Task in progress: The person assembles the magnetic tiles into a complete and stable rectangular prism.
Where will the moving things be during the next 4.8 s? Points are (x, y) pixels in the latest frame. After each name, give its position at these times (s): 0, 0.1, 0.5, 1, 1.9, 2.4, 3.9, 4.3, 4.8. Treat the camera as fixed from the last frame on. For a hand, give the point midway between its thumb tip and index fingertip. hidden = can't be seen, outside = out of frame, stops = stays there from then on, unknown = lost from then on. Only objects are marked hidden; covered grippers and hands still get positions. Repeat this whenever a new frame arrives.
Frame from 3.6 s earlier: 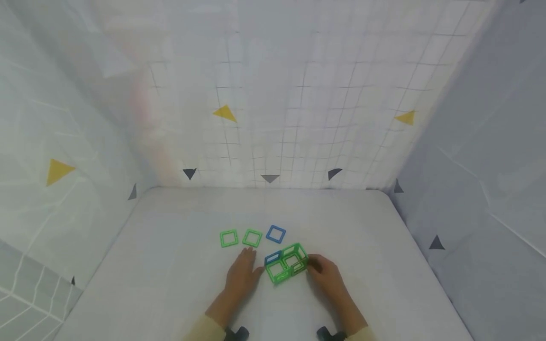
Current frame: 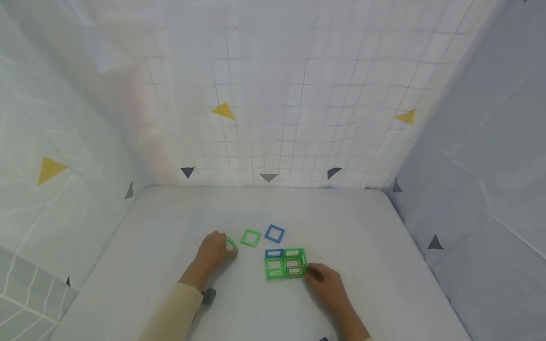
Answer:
green square magnetic tile: (230, 242) (231, 244) (233, 243) (235, 248) (254, 263) (262, 267) stops
left hand: (236, 249) (237, 250) (240, 245) (243, 248) (262, 262) (268, 266) (272, 264) (252, 242) (257, 235)

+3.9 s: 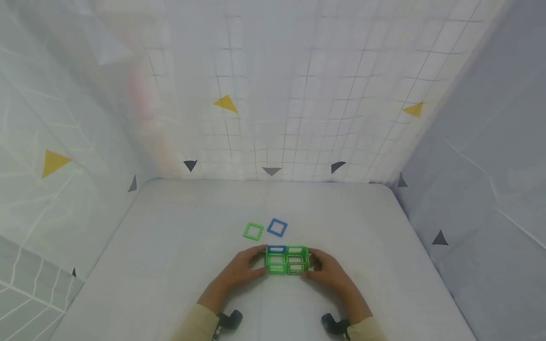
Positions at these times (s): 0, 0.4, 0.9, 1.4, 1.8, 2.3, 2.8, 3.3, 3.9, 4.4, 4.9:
green square magnetic tile: (253, 231) (253, 231) (254, 231) (256, 230) (256, 236) (250, 236) (247, 239) (250, 239) (266, 248) (276, 254) (276, 254)
left hand: (274, 257) (254, 236) (259, 229) (260, 233) (259, 241) (256, 239) (254, 239) (259, 241) (275, 249) (285, 255) (285, 257)

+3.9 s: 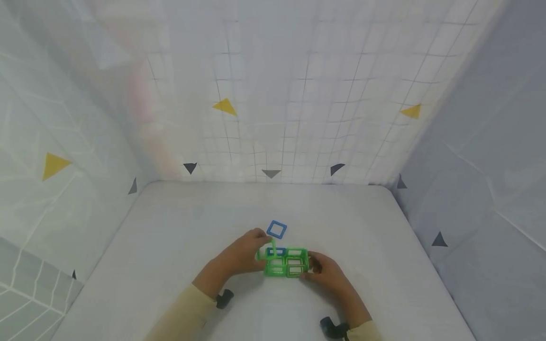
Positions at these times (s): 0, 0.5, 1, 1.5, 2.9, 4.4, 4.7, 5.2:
green square magnetic tile: (266, 250) (276, 256) stops
blue square magnetic tile: (276, 229) (276, 229) (276, 229) (276, 229) (274, 231) (251, 238) (254, 232) (273, 238)
left hand: (275, 251) (285, 257) (285, 259) (286, 256) (275, 238) (255, 240) (259, 234) (279, 239)

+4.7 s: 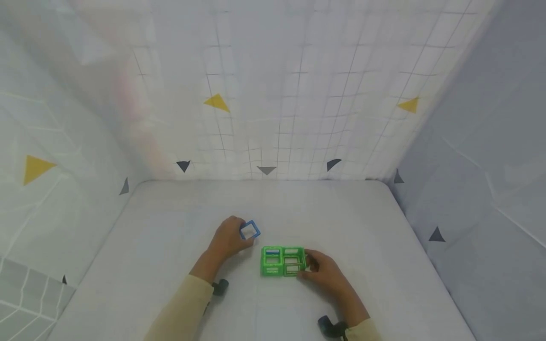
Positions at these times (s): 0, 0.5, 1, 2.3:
blue square magnetic tile: (250, 231) (268, 238) (288, 251) (294, 256)
left hand: (255, 232) (275, 238) (294, 252) (298, 256)

